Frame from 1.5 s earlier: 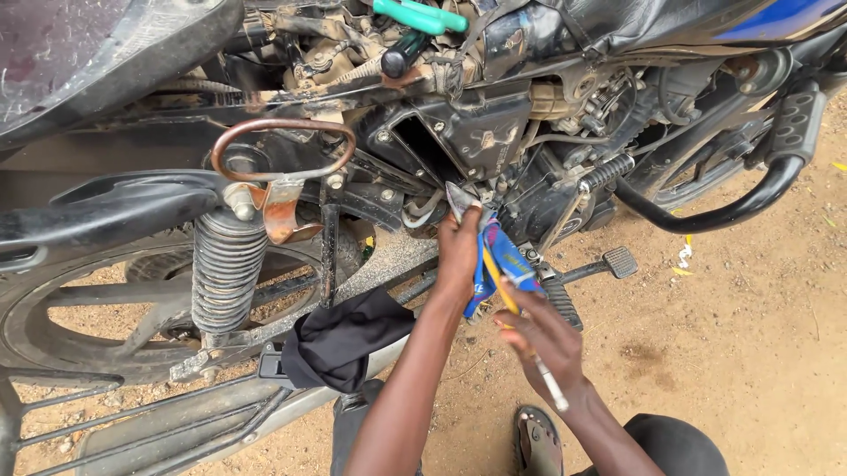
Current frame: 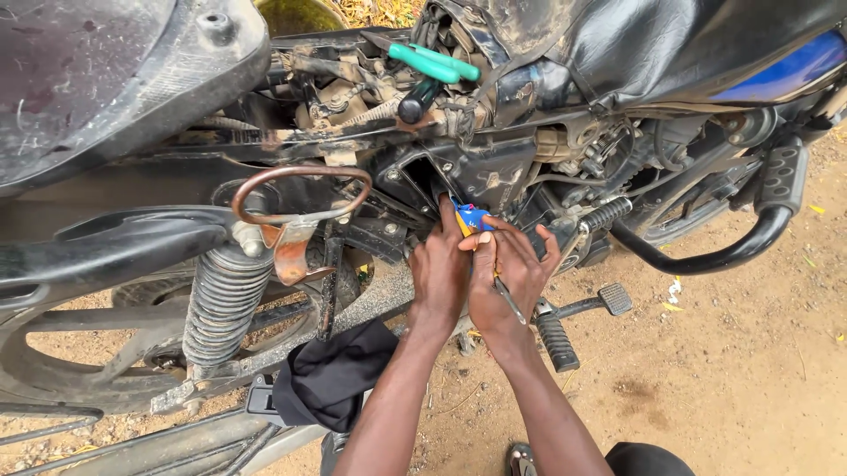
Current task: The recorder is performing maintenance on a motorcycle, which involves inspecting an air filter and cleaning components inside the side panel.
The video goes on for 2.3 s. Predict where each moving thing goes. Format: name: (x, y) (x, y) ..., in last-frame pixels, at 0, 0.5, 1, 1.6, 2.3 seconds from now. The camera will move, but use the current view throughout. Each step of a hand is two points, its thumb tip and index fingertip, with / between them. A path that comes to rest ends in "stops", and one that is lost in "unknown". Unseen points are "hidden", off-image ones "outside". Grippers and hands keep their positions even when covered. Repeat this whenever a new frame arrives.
yellow-handled screwdriver: (491, 271) (503, 262) (488, 288) (499, 278) (483, 300)
left hand: (466, 233)/(441, 192) (458, 233)/(443, 189) (449, 249)/(444, 194) (458, 243)/(443, 199) (457, 244)/(447, 202)
right hand: (485, 237)/(465, 246) (496, 226)/(475, 238) (487, 269)/(471, 267) (481, 258)/(468, 252) (466, 257)/(464, 251)

